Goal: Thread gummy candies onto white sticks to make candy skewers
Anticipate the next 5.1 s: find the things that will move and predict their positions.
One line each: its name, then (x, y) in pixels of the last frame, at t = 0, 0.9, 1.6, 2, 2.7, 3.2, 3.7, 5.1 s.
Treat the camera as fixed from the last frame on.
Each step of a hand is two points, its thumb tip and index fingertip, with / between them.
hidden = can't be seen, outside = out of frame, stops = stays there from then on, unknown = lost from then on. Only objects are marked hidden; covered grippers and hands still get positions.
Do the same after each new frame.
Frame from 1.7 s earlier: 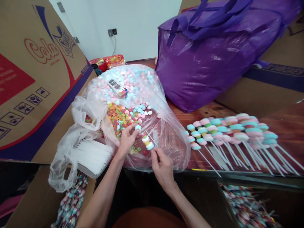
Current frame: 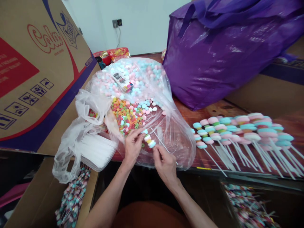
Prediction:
white stick with blue, yellow and white candies: (152, 144) (153, 144) (151, 143) (215, 136) hidden hidden hidden hidden
light blue round candy: (145, 132) (151, 135) (147, 133) (208, 126) hidden hidden hidden hidden
white skewer stick: (162, 144) (162, 144) (162, 144) (162, 144) (162, 141) (162, 139) (165, 138) (151, 145)
left hand: (144, 134)/(146, 129) (147, 137)/(150, 133) (147, 136)/(145, 130) (143, 134)/(143, 130) (147, 117)/(146, 116) (147, 111)/(149, 112) (149, 114)/(152, 115) (141, 134)/(143, 129)
right hand: (156, 149)/(152, 151) (156, 147)/(153, 153) (157, 149)/(151, 154) (216, 143)/(207, 142) (160, 142)/(158, 143) (166, 142)/(162, 144) (168, 142)/(164, 142) (155, 148)/(148, 144)

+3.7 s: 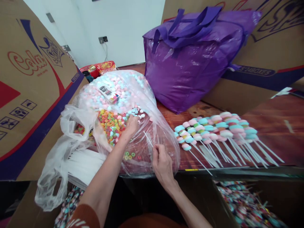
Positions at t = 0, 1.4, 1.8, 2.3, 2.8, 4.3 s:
white skewer stick: (152, 146) (140, 152) (140, 151) (146, 154) (144, 154) (141, 158)
pink round candy: hidden (129, 142) (136, 147) (141, 150) (140, 150) (136, 155)
left hand: (138, 122)/(141, 123) (130, 144)/(131, 139) (135, 148)/(137, 143) (128, 162)/(132, 159) (121, 167)/(126, 167) (128, 149)/(127, 146)
right hand: (156, 149)/(152, 149) (143, 157)/(137, 153) (139, 152)/(134, 151) (147, 157)/(143, 155) (146, 157)/(142, 156) (143, 161)/(138, 159)

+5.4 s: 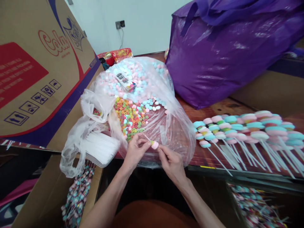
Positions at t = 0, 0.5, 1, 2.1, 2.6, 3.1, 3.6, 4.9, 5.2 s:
white skewer stick: (158, 148) (158, 146) (165, 146) (167, 146) (165, 144) (161, 144) stops
pink round candy: (155, 145) (155, 143) (161, 142) (163, 141) (162, 139) (157, 140) (155, 141) (159, 141) (157, 140)
green gummy ring: (152, 142) (152, 139) (158, 138) (161, 137) (160, 135) (154, 137) (152, 137) hidden (156, 136)
white round candy: hidden hidden hidden hidden (156, 113) (145, 128) (146, 129) (157, 137) (154, 133)
left hand: (153, 143)/(147, 137) (141, 122)/(143, 116) (148, 112)/(152, 112) (160, 108)/(162, 106) (157, 114)/(159, 112) (147, 128)/(146, 125) (148, 130)/(147, 125) (156, 139)/(159, 134) (146, 128)/(149, 121)
right hand: (159, 149)/(154, 150) (161, 148)/(157, 148) (166, 148)/(162, 147) (168, 148)/(163, 145) (166, 147)/(162, 144) (162, 147)/(158, 147) (160, 147)/(156, 146) stops

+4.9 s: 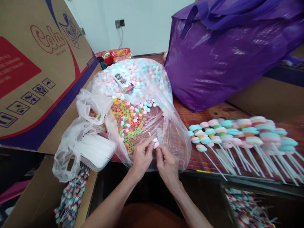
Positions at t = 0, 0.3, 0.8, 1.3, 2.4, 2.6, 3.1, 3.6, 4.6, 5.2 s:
white round candy: (155, 140) (152, 136) (150, 137) (148, 137) (147, 138) (148, 138) (148, 138) (146, 139) (146, 138) (149, 141)
orange gummy ring: hidden hidden hidden hidden hidden hidden (140, 128) (141, 130) (143, 134) (146, 137)
left hand: (154, 143)/(157, 138) (144, 131)/(147, 124) (138, 127)/(141, 123) (139, 130)/(143, 128) (137, 131)/(140, 131) (137, 130)/(140, 130) (140, 128)/(139, 129) (144, 130)/(143, 131) (142, 133)/(145, 130) (149, 137)/(147, 131)

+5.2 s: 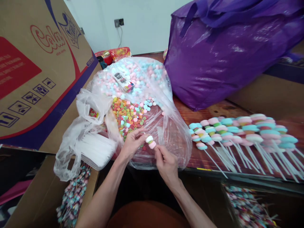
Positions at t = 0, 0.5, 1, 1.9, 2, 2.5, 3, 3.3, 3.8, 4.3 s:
left hand: (149, 135)/(148, 130) (145, 132)/(140, 130) (151, 134)/(147, 134) (127, 128)/(129, 123) (127, 128)/(129, 124) (129, 129)/(132, 127) (132, 125)/(134, 126) (130, 131)/(136, 128) (130, 129)/(135, 126) (135, 129)/(137, 125)

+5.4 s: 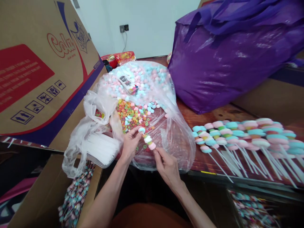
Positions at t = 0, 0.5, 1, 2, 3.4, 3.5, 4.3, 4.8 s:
white skewer stick: (155, 149) (155, 149) (156, 148) (214, 149) hidden hidden hidden hidden
pink round candy: (152, 146) (152, 145) (153, 145) (209, 144) hidden hidden hidden hidden
white round candy: (148, 139) (148, 138) (149, 138) (204, 135) hidden hidden hidden hidden
light blue round candy: (142, 130) (142, 131) (146, 134) (199, 128) hidden hidden hidden hidden
left hand: (144, 131)/(142, 127) (140, 132)/(142, 127) (144, 136)/(147, 131) (141, 134)/(142, 130) (142, 138)/(146, 133) (143, 137)/(147, 134) (143, 139)/(146, 136) (143, 138)/(145, 136)
right hand: (156, 151)/(152, 153) (156, 150)/(152, 153) (157, 149)/(153, 152) (218, 150)/(208, 152) (157, 146)/(153, 144) (156, 146)/(152, 144) (105, 141)/(104, 140) (103, 142)/(103, 141)

